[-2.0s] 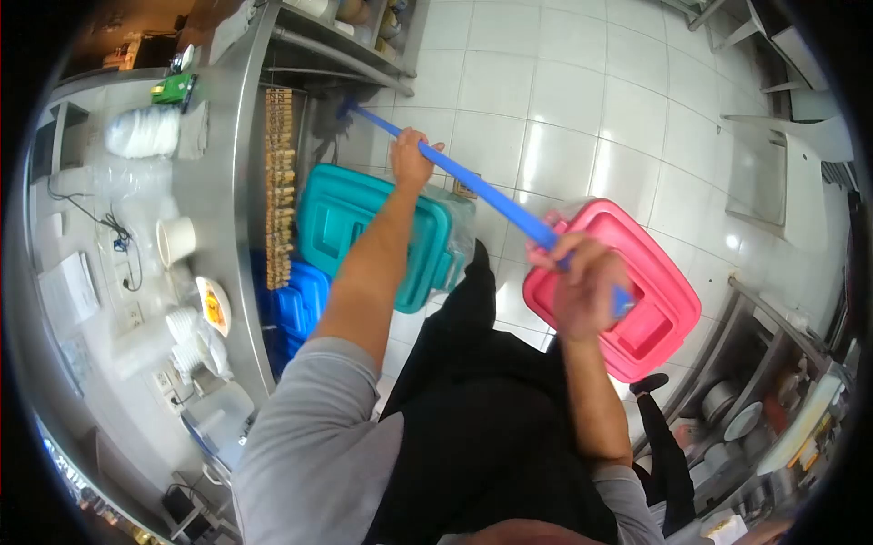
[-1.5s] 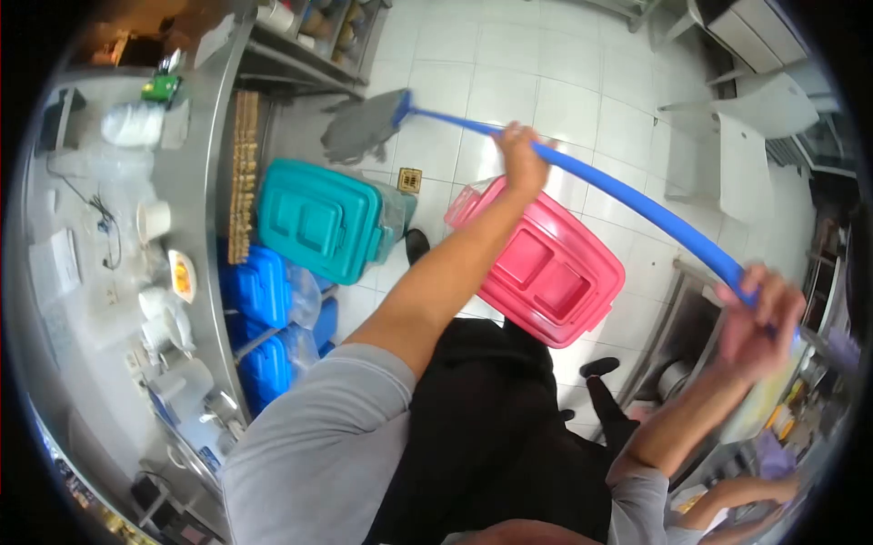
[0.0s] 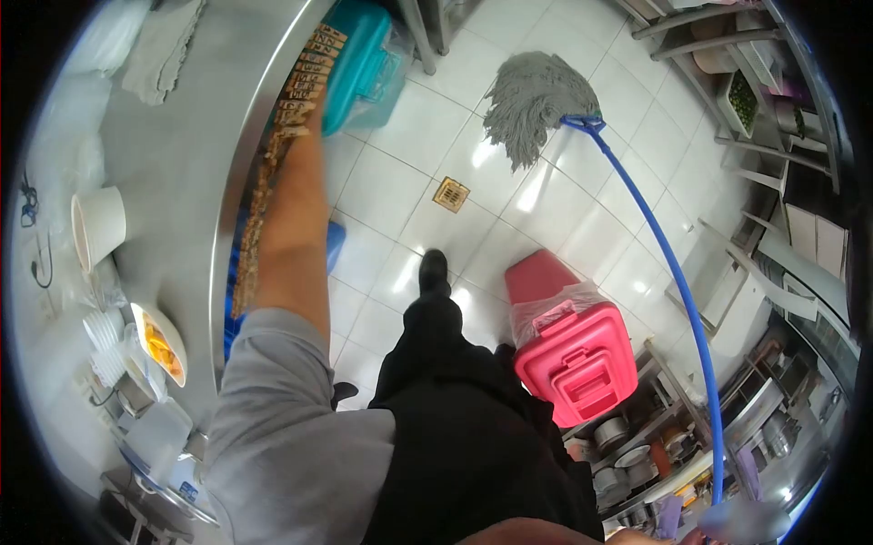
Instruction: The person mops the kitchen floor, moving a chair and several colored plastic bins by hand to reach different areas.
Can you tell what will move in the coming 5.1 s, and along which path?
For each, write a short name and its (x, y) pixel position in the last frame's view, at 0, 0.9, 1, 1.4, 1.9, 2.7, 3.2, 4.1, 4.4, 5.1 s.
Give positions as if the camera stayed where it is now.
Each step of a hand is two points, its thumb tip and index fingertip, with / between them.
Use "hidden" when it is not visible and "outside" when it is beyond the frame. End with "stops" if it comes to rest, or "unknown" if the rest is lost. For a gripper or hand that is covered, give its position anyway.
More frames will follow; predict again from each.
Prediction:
blue-handled string mop: (647, 211) (647, 282) (629, 314) (544, 384) (363, 353) (499, 501) (527, 371) (523, 362) (499, 375) (508, 362)
teal lidded plastic bin: (360, 68) (351, 122) stops
blue lidded plastic bin: (331, 245) (331, 245) (331, 245) (331, 245) (331, 245) (331, 245) (277, 307) (290, 285) (293, 273) (295, 192)
left hand: (321, 73)/(299, 92) (647, 299)/(651, 288) (635, 317)/(636, 306) (591, 389)/(584, 380) (354, 287)/(351, 273) (504, 447)/(500, 424) (266, 317)/(242, 319) (295, 304)/(278, 305) (292, 287)/(274, 288) (250, 204)/(249, 209)
right hand: (727, 535)/(725, 530) (679, 504)/(662, 503) (674, 536)/(659, 534) outside (527, 515)/(523, 509) unknown

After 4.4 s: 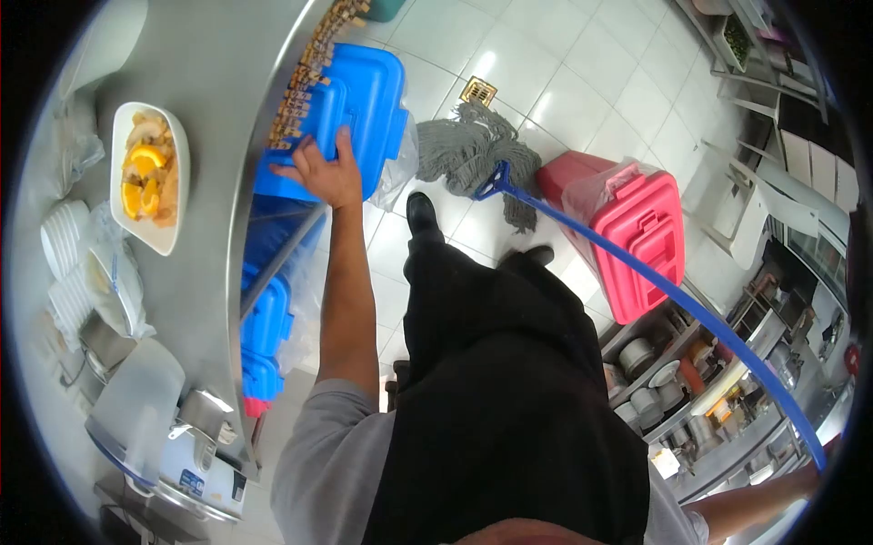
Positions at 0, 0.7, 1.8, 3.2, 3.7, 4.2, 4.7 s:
blue-handled string mop: (589, 234) (577, 238) (475, 233) (392, 271) (588, 346) (574, 340) (387, 273)
blue lidded plastic bin: (338, 125) (327, 64) stops
left hand: (346, 127)/(317, 136) (275, 71)/(268, 86) (451, 216)/(453, 209) (365, 227)/(367, 216) (547, 301)/(541, 291) (599, 377)/(594, 365) (371, 231)/(369, 224)

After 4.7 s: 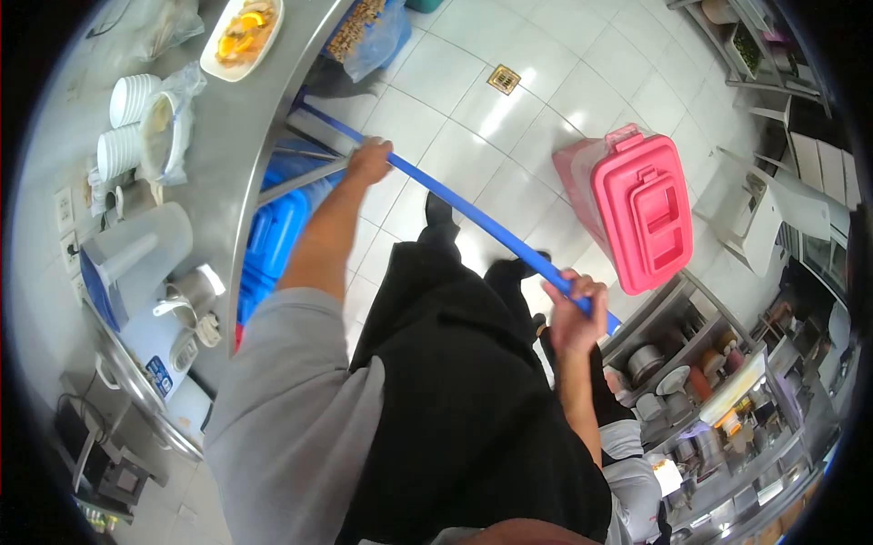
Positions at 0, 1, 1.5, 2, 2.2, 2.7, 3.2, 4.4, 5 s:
blue-handled string mop: (400, 162) (608, 338) (491, 202) (529, 253) (604, 324) (638, 359) (605, 323) (626, 343) (614, 310)
pink lidded plastic bin: (634, 207) (634, 207) (634, 207) (634, 207) (634, 207) (634, 207) (640, 197) (362, 147) (361, 128)
left hand: (394, 158)/(393, 152) (617, 375)/(617, 365) (472, 186)/(473, 180) (482, 215)/(479, 205) (565, 290)/(563, 282) (634, 271)/(617, 281) (618, 149)/(606, 162) (439, 178)/(405, 156) (425, 140)/(398, 114)
right hand: (617, 293)/(595, 300) outside (711, 403)/(685, 390) (669, 397)/(656, 397) (722, 472)/(704, 464) outside outside (701, 410)/(682, 409) (723, 497)/(709, 491)

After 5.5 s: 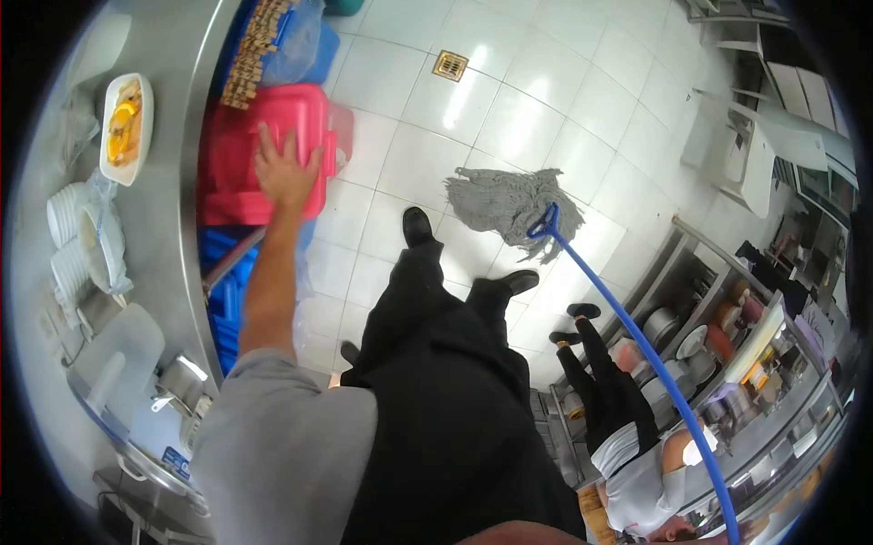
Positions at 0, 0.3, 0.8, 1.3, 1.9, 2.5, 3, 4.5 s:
blue-handled string mop: (614, 302) (611, 295) (614, 296) (624, 324) (513, 191) (629, 338) (624, 376) (583, 460)
pink lidded plastic bin: (270, 154) (271, 165) (245, 149) stops
left hand: (318, 144)/(290, 127) (308, 172)/(281, 153) (240, 145)/(215, 134) (651, 384)/(649, 366) (527, 204)/(527, 194) (611, 329)/(610, 323) (613, 394)/(610, 388) (575, 446)/(575, 441)
right hand: (699, 411)/(675, 412) (715, 433)/(692, 435) (752, 525)/(739, 521) unknown

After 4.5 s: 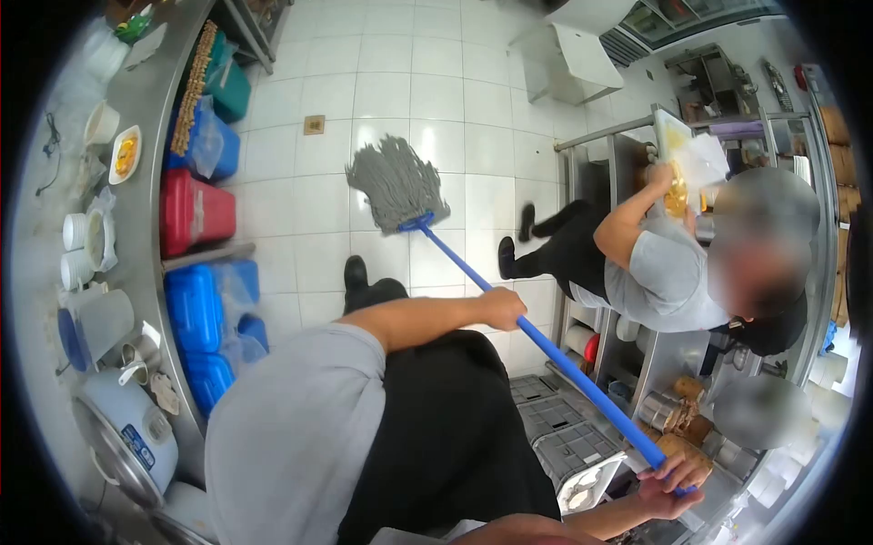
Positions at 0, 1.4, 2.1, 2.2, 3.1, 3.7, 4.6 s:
blue-handled string mop: (483, 283) (377, 235) (655, 318) (662, 320) (607, 257) (570, 300) (425, 338)
left hand: (513, 320)/(511, 316) (349, 234)/(341, 233) (619, 309)/(614, 306) (627, 312)/(625, 308) (568, 247)/(574, 233) (589, 329)/(582, 323) (384, 314)/(376, 305)
right hand: (702, 497)/(681, 485) (528, 289)/(527, 297) (726, 425)/(714, 421) (723, 429)/(710, 426) (638, 348)/(640, 350) (725, 435)/(713, 430) (563, 405)/(560, 408)

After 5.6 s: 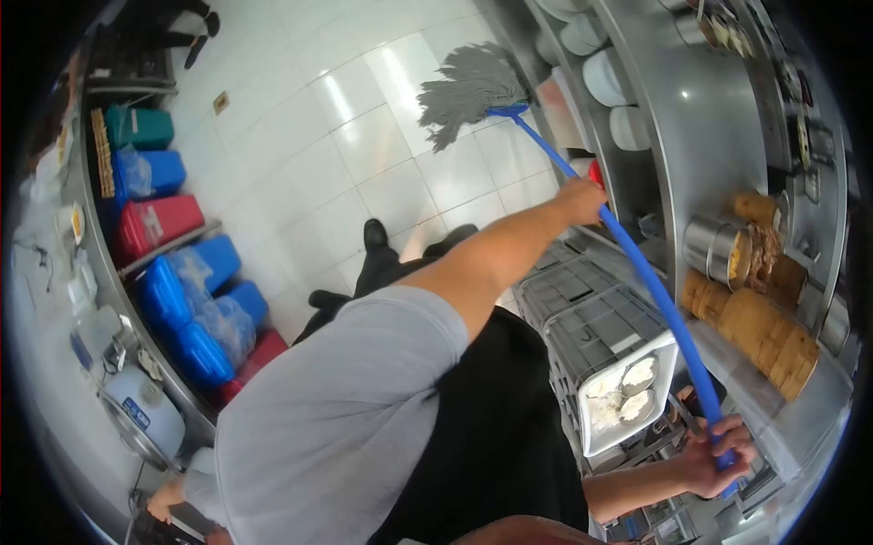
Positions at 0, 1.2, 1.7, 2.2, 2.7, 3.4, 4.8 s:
blue-handled string mop: (567, 170) (416, 267) (614, 271) (549, 250) (467, 199) (571, 345) (532, 385)
left hand: (597, 217)/(595, 209) (396, 233)/(384, 233) (583, 243)/(588, 235) (537, 242)/(537, 231) (436, 170)/(418, 145) (537, 317)/(541, 314) (516, 365)/(517, 356)
right hand: (744, 474)/(734, 448) (662, 363)/(628, 372) (661, 487)/(648, 473) (671, 452)/(651, 456) (616, 343)/(595, 345) (592, 524)/(579, 519) outside

